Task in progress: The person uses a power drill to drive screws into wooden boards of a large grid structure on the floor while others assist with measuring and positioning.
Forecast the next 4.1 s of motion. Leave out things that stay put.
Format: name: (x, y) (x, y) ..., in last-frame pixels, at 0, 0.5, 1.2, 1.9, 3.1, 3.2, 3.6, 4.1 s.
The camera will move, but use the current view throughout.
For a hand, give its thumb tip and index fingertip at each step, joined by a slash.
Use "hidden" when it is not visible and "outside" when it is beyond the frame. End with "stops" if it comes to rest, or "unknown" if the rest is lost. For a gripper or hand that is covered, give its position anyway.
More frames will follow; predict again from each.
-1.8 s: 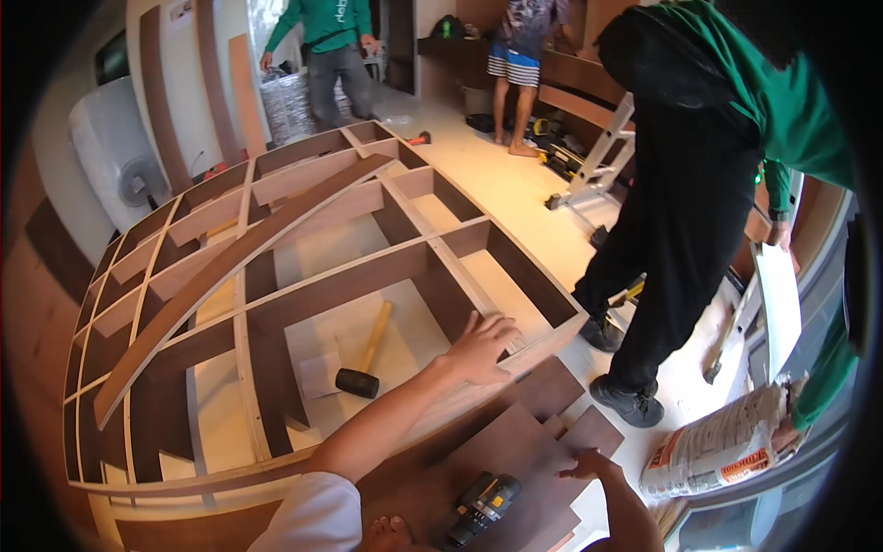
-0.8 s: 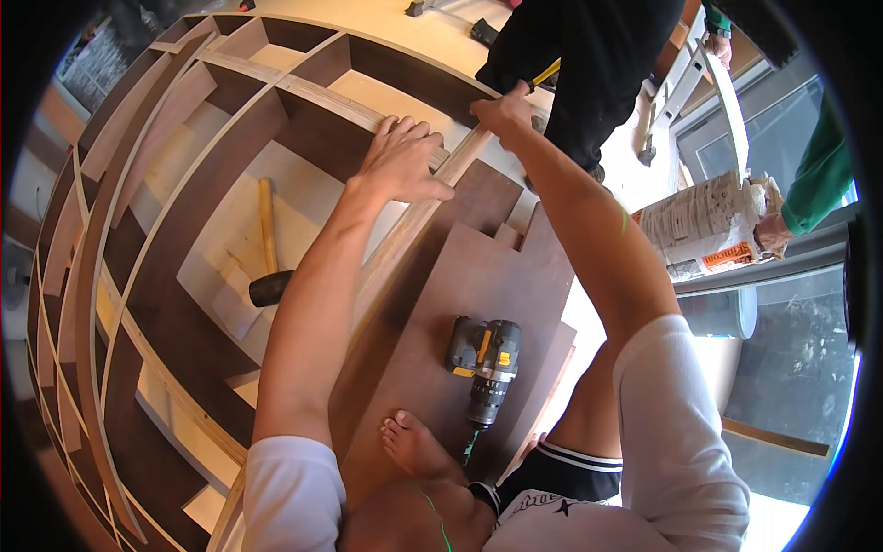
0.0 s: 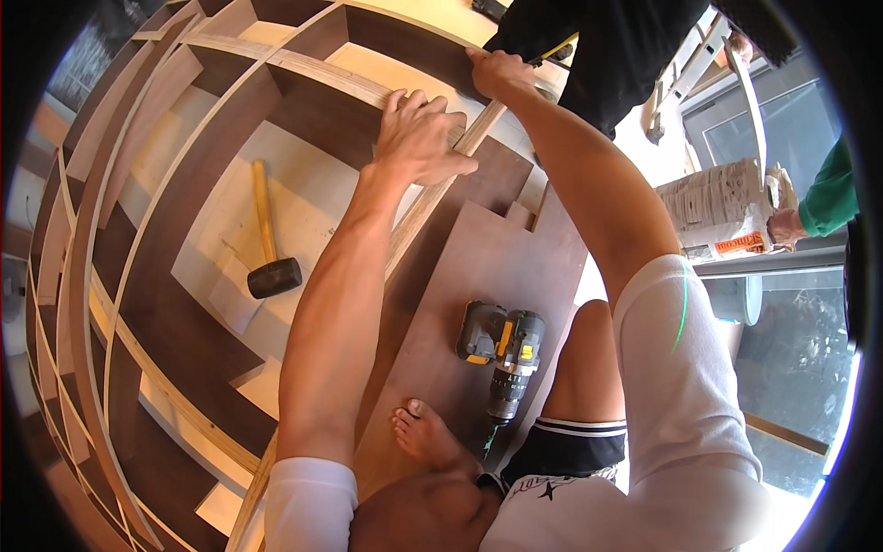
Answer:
grey and yellow cordless drill: (515, 348) (515, 348) (515, 348) (515, 348) (515, 348) (515, 348) (515, 348) (497, 353)
left hand: (464, 164)/(461, 126) (467, 164)/(465, 129) (446, 118)/(444, 125) (458, 133)/(448, 131) (471, 162)/(459, 131) (459, 160)/(447, 131) (440, 182)/(427, 153) (463, 371)/(410, 373)
right hand: (472, 49)/(497, 65) (472, 50)/(498, 64) (564, 227)/(575, 222) (621, 322)/(612, 320) (580, 400)/(559, 395) (588, 363)/(578, 354) (596, 289)/(617, 280) (593, 290)/(614, 286)

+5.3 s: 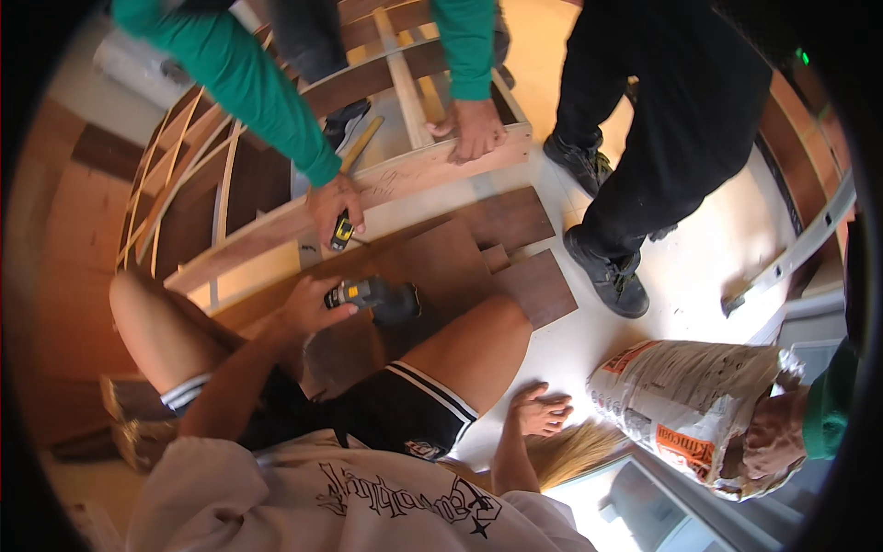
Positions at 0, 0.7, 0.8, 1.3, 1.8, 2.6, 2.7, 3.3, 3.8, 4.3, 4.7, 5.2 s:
grey and yellow cordless drill: (367, 294) (366, 294) (365, 294) (373, 303) (376, 298) (396, 303) (399, 301) (400, 295) stops
left hand: (359, 311)/(347, 293) (367, 314)/(356, 286) (364, 318)/(354, 290) (355, 326)/(355, 298) (361, 322)/(359, 294) (374, 294)/(391, 288) (381, 288)/(399, 285) (351, 271)/(380, 257) (301, 301)/(310, 295) (309, 251)/(313, 242) (309, 253)/(310, 249) (355, 270)/(364, 263)

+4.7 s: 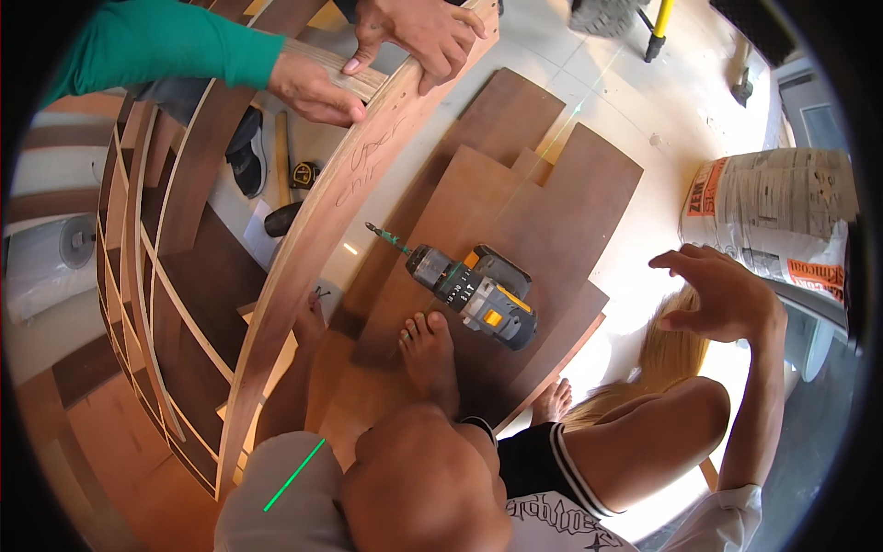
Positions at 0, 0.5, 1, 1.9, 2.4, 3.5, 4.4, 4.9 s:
grey and yellow cordless drill: (486, 301) (479, 301) (471, 298) (561, 288) (616, 272) (599, 270) (584, 259) (562, 253)
small dark screw: hidden hidden hidden hidden (455, 158) (428, 175) (409, 167) (398, 155)
left hand: (312, 310)/(310, 306) (382, 298)/(384, 283) (396, 234)/(402, 228) (411, 177)/(420, 175) (433, 147)/(446, 145) (432, 177)/(439, 173) (419, 179)/(426, 167) (405, 168)/(417, 162)
right hand: (654, 313)/(643, 254) (485, 341)/(483, 275) (468, 321)/(471, 280) (522, 336)/(519, 302) (570, 328)/(553, 282) (572, 320)/(553, 277) (556, 299)/(580, 273) (528, 291)/(553, 264)

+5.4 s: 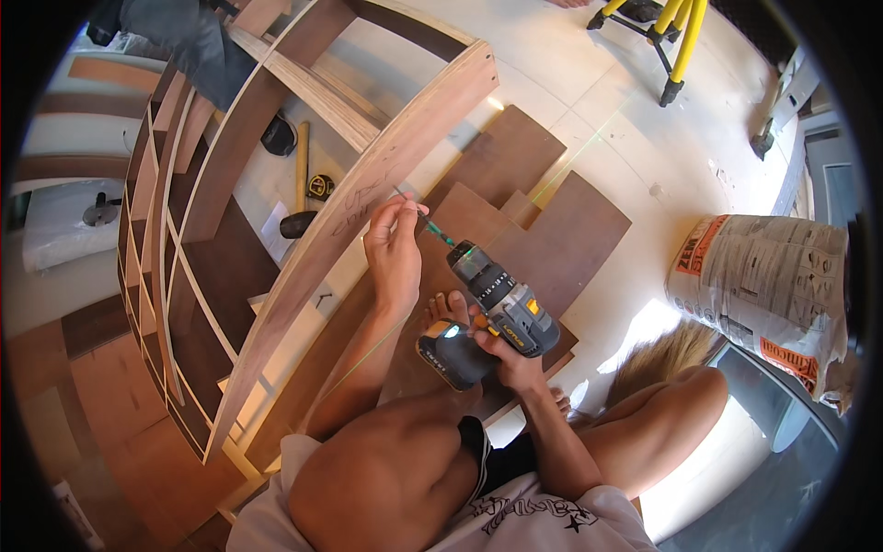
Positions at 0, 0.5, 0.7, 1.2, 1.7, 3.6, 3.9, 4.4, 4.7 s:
grey and yellow cordless drill: (510, 313) (494, 308) (486, 313) (485, 319) (497, 323) (472, 300) (495, 311) (516, 320) (520, 322)
small dark screw: (402, 192) (401, 185) (398, 192) (397, 198) (408, 199) (378, 164) (398, 179) (414, 191) (416, 186)
left hand: (410, 205)/(425, 210) (411, 206)/(417, 211) (408, 209)/(415, 213) (407, 213)/(414, 219) (412, 212)/(424, 220) (381, 179)/(397, 175) (399, 194)/(410, 190) (411, 197)/(422, 194) (412, 199)/(423, 196)
right hand: (476, 339)/(497, 293) (460, 335)/(491, 274) (454, 335)/(484, 275) (454, 340)/(480, 285) (461, 341)/(486, 284) (449, 330)/(471, 253) (472, 341)/(494, 268) (489, 349)/(511, 283) (493, 352)/(509, 284)

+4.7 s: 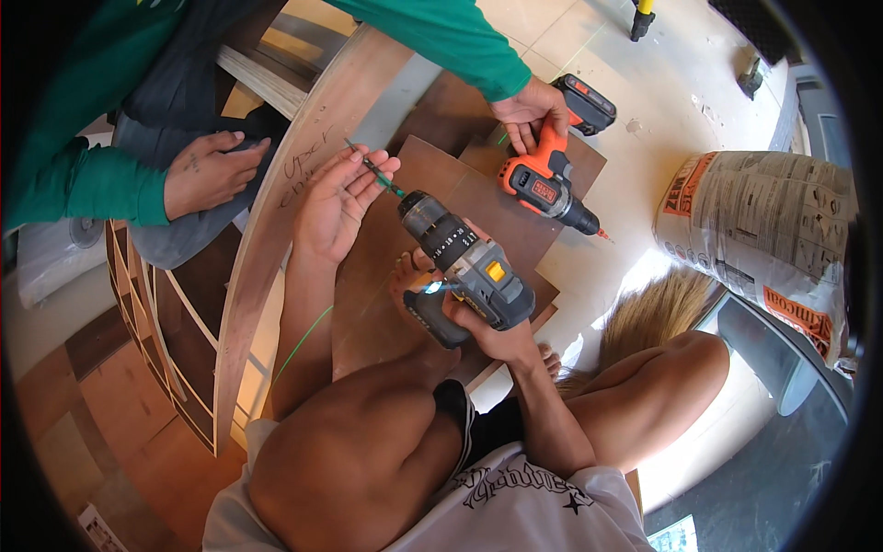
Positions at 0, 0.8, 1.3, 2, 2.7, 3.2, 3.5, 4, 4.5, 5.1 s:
grey and yellow cordless drill: (477, 275) (469, 281) (465, 275) (462, 267) (455, 249) (446, 243) stops
small dark screw: (350, 144) (342, 159) (340, 150) (336, 143) (341, 135) (326, 133) stops
left hand: (348, 158)/(360, 153) (353, 166)/(369, 164) (345, 159)/(363, 160) (343, 153)/(361, 158) (344, 144)/(362, 153) (335, 142)/(353, 149) stops
right hand: (450, 311)/(461, 234) (449, 312)/(459, 236) (434, 304)/(449, 236) (433, 297)/(447, 224) (426, 284)/(436, 216) (422, 278)/(422, 216) (422, 275)/(423, 212) (417, 281)/(427, 213) (419, 277)/(416, 229) (420, 279)/(414, 238)

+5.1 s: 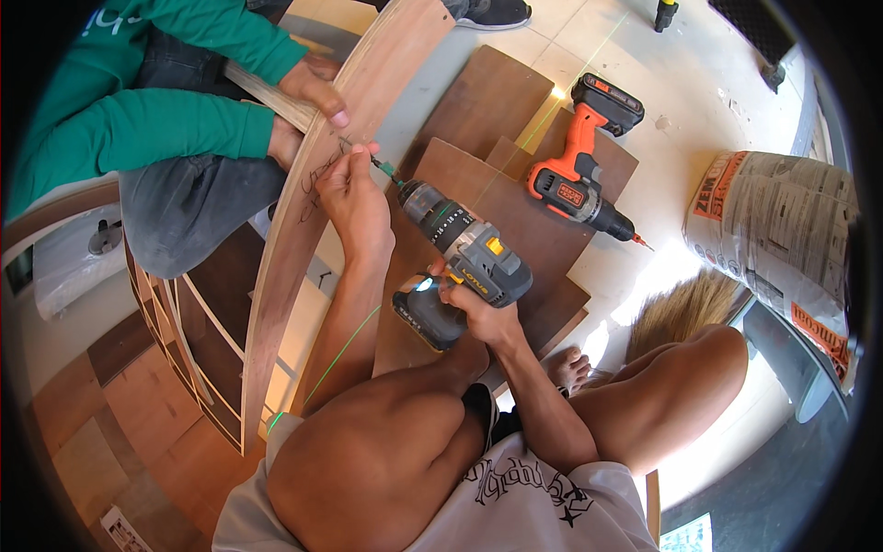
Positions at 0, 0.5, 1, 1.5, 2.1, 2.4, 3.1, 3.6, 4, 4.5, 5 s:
left hand: (357, 148)/(377, 150) (357, 146)/(376, 148) (357, 147)/(375, 149) (357, 147)/(374, 150) (363, 145)/(381, 151) (371, 142)/(383, 150) (324, 156)/(294, 145) (302, 243)/(269, 243) (309, 239)/(276, 232) (309, 242)/(273, 237) (307, 243)/(273, 241)

